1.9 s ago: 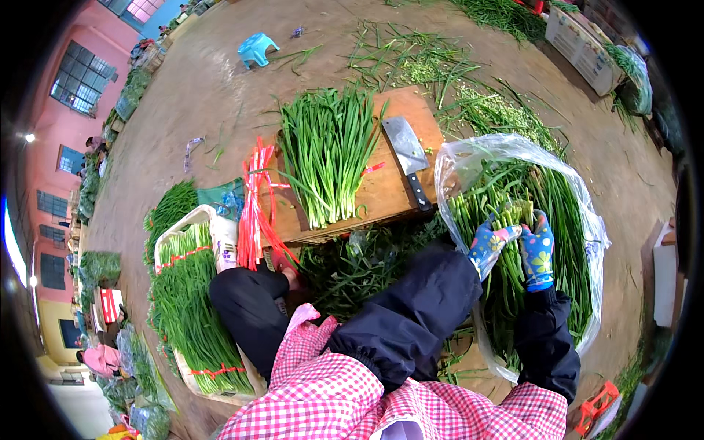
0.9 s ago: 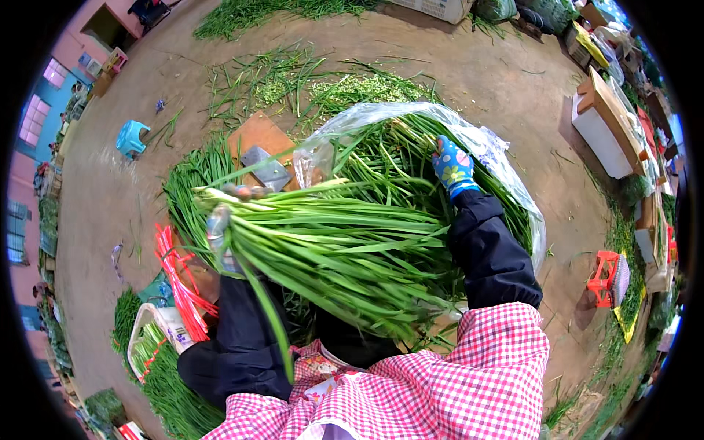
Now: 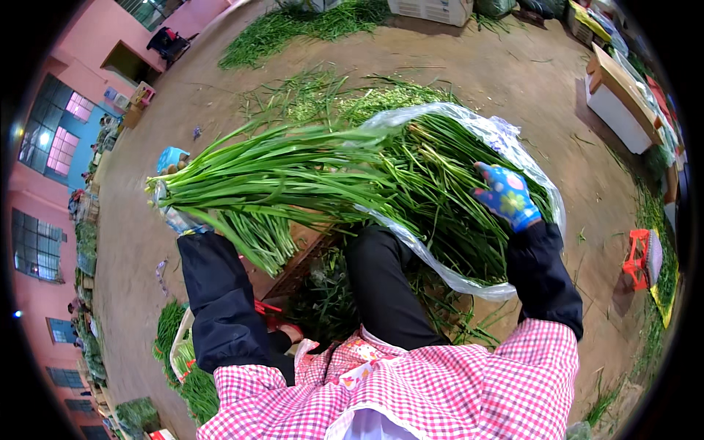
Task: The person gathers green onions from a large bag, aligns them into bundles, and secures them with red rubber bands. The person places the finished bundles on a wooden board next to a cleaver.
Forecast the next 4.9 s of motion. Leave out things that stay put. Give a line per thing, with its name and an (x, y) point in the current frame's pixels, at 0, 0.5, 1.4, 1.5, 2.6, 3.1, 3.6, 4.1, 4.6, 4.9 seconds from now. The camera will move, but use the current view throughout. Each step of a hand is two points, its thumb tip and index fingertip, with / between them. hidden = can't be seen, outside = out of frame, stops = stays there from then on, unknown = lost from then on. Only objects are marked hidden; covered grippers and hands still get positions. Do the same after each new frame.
bunch of green onions: (275, 176) (256, 229) (338, 294) (338, 290) (276, 136) (274, 149) (246, 236) (225, 314) (206, 336) (207, 348)
left hand: (165, 183)/(171, 168) (179, 226)/(176, 207) (236, 309)/(238, 305) (239, 304)/(234, 300) (285, 161)/(279, 139) (268, 160)/(275, 150) (236, 233)/(256, 218) (174, 316)/(180, 303) (149, 351)/(154, 348) (164, 360)/(166, 357)
right hand: (475, 194)/(476, 171) (309, 239)/(264, 235) (361, 247)/(343, 244) (363, 247)/(346, 244) (277, 151)/(270, 130) (271, 147)/(262, 150) (249, 246)/(237, 244) (327, 301)/(310, 273) (348, 281)/(335, 250) (277, 301)/(275, 283)

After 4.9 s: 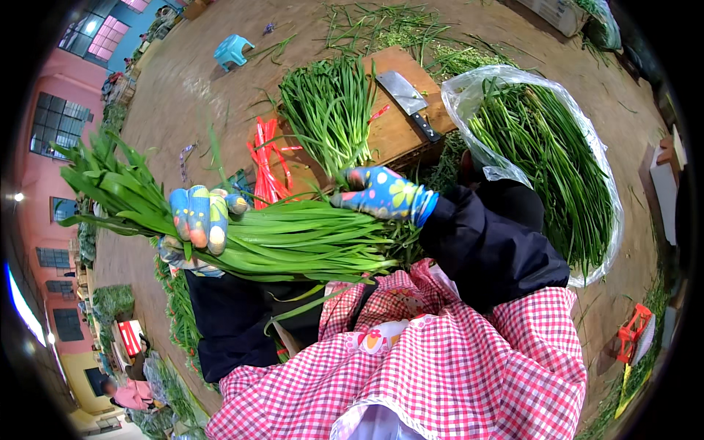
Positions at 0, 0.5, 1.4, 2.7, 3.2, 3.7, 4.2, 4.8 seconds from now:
bunch of green onions: (251, 233) (254, 251) (278, 202) (264, 178) (278, 170) (263, 174) (251, 186) (258, 182)
left hand: (176, 239)/(179, 234) (158, 250)/(149, 237) (184, 188)/(193, 177) (179, 192)/(187, 180) (193, 199)/(201, 184) (179, 199)/(189, 183) (163, 197)/(173, 178) (174, 199)/(180, 184)
right hand: (345, 204)/(344, 184) (372, 196)/(355, 157) (436, 237)/(436, 237) (429, 230)/(426, 222) (342, 202)/(331, 196) (438, 242)/(437, 223) (362, 198)/(351, 197) (359, 225)/(348, 225)

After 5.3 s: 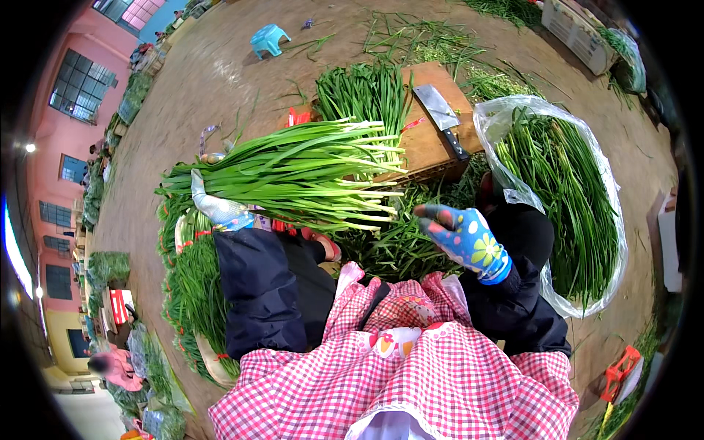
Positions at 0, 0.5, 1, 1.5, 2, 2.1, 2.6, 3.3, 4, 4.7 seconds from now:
bunch of green onions: (280, 176) (280, 180) (276, 186) (278, 190) (280, 187) (279, 188) (277, 181) (286, 198) (286, 204) (278, 211)
left hand: (193, 173)/(201, 160) (199, 167)/(210, 153) (194, 173)/(207, 161) (198, 184)/(208, 176) (194, 178)/(201, 173) (195, 177)/(200, 172) (182, 171)/(186, 163) (191, 166)/(202, 158) (189, 172)/(200, 165) (183, 187)/(186, 176)
right hand: (425, 228)/(419, 214) (378, 196)/(374, 207) (390, 214)/(389, 192) (410, 261)/(406, 248) (393, 203)/(376, 198) (382, 198)/(365, 198) (448, 254)/(443, 240) (383, 228)/(375, 217) (388, 204)/(394, 175) (430, 224)/(429, 196)

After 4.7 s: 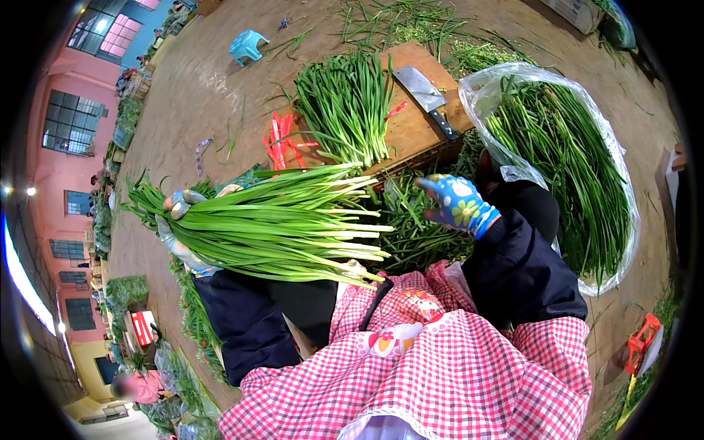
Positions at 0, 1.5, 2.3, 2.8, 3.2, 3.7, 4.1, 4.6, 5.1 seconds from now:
bunch of green onions: (262, 225) (264, 226) (267, 234) (272, 234) (279, 201) (284, 183) (278, 169) (272, 177) (265, 180)
left hand: (167, 218)/(169, 207) (163, 218)/(163, 215) (171, 228)/(169, 221) (182, 219)/(176, 217) (168, 191)/(173, 180) (186, 177)/(202, 161) (177, 160)/(192, 146) (174, 161)/(191, 142) (172, 164)/(189, 144)
right hand: (426, 214)/(422, 185) (424, 218)/(426, 208) (392, 204)/(382, 179) (384, 206)/(376, 202) (410, 185)/(400, 182) (413, 197)/(405, 197) (425, 208)/(416, 205) (399, 221)/(388, 208) (358, 226)/(356, 211)

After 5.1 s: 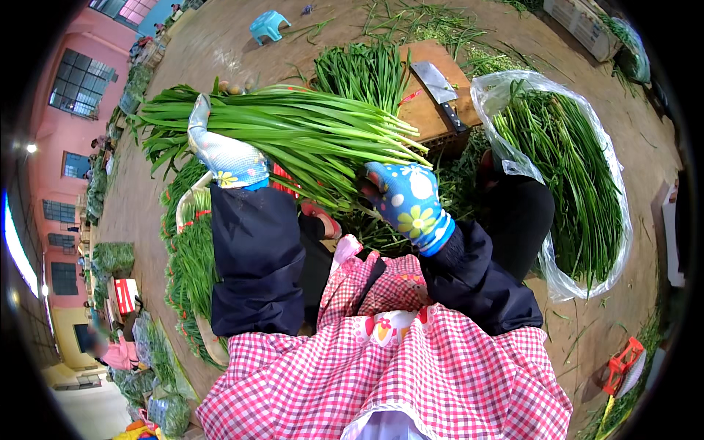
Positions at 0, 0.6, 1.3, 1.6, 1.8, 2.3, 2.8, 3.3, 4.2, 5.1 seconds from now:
bunch of green onions: (286, 132) (285, 135) (260, 88) (358, 57) (453, 68) (408, 99) (306, 134) (269, 157) (271, 161) (266, 166)
left hand: (200, 100)/(219, 86) (186, 114)/(202, 101) (277, 68)/(296, 58) (402, 65)/(414, 71) (475, 89)/(465, 69) (411, 96)/(428, 101) (288, 98)/(312, 94) (211, 107)/(224, 104) (204, 116)/(220, 101) (195, 124)/(205, 120)
right hand: (367, 189)/(368, 174) (450, 172)/(445, 167) (344, 184)/(367, 91) (389, 127)/(420, 84) (451, 131)/(448, 115) (416, 124)/(403, 105) (353, 170)/(343, 146) (380, 194)/(384, 199) (372, 167)/(370, 148) (386, 167)/(362, 150)

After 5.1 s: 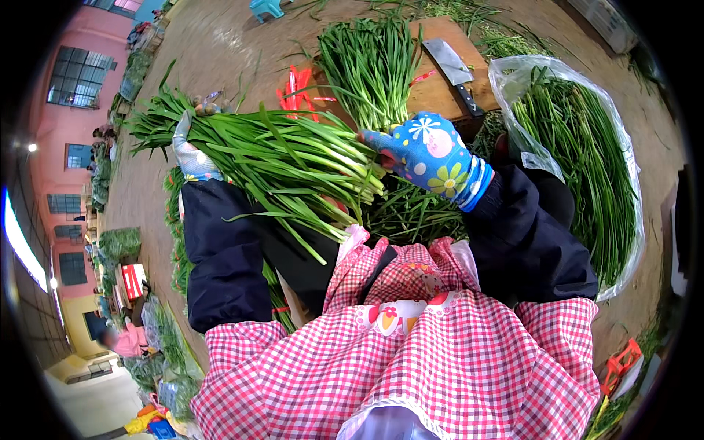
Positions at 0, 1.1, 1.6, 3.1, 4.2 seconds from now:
bunch of green onions: (266, 154) (282, 149) (282, 148) (302, 155) (305, 153)
left hand: (186, 115)/(197, 109) (202, 131)/(212, 123) (201, 136)/(208, 128) (217, 157)/(227, 147) (220, 141)/(229, 140)
right hand: (397, 157)/(370, 138) (452, 209)/(452, 203) (385, 172)/(388, 175) (374, 179)/(371, 161) (380, 181)/(371, 162)

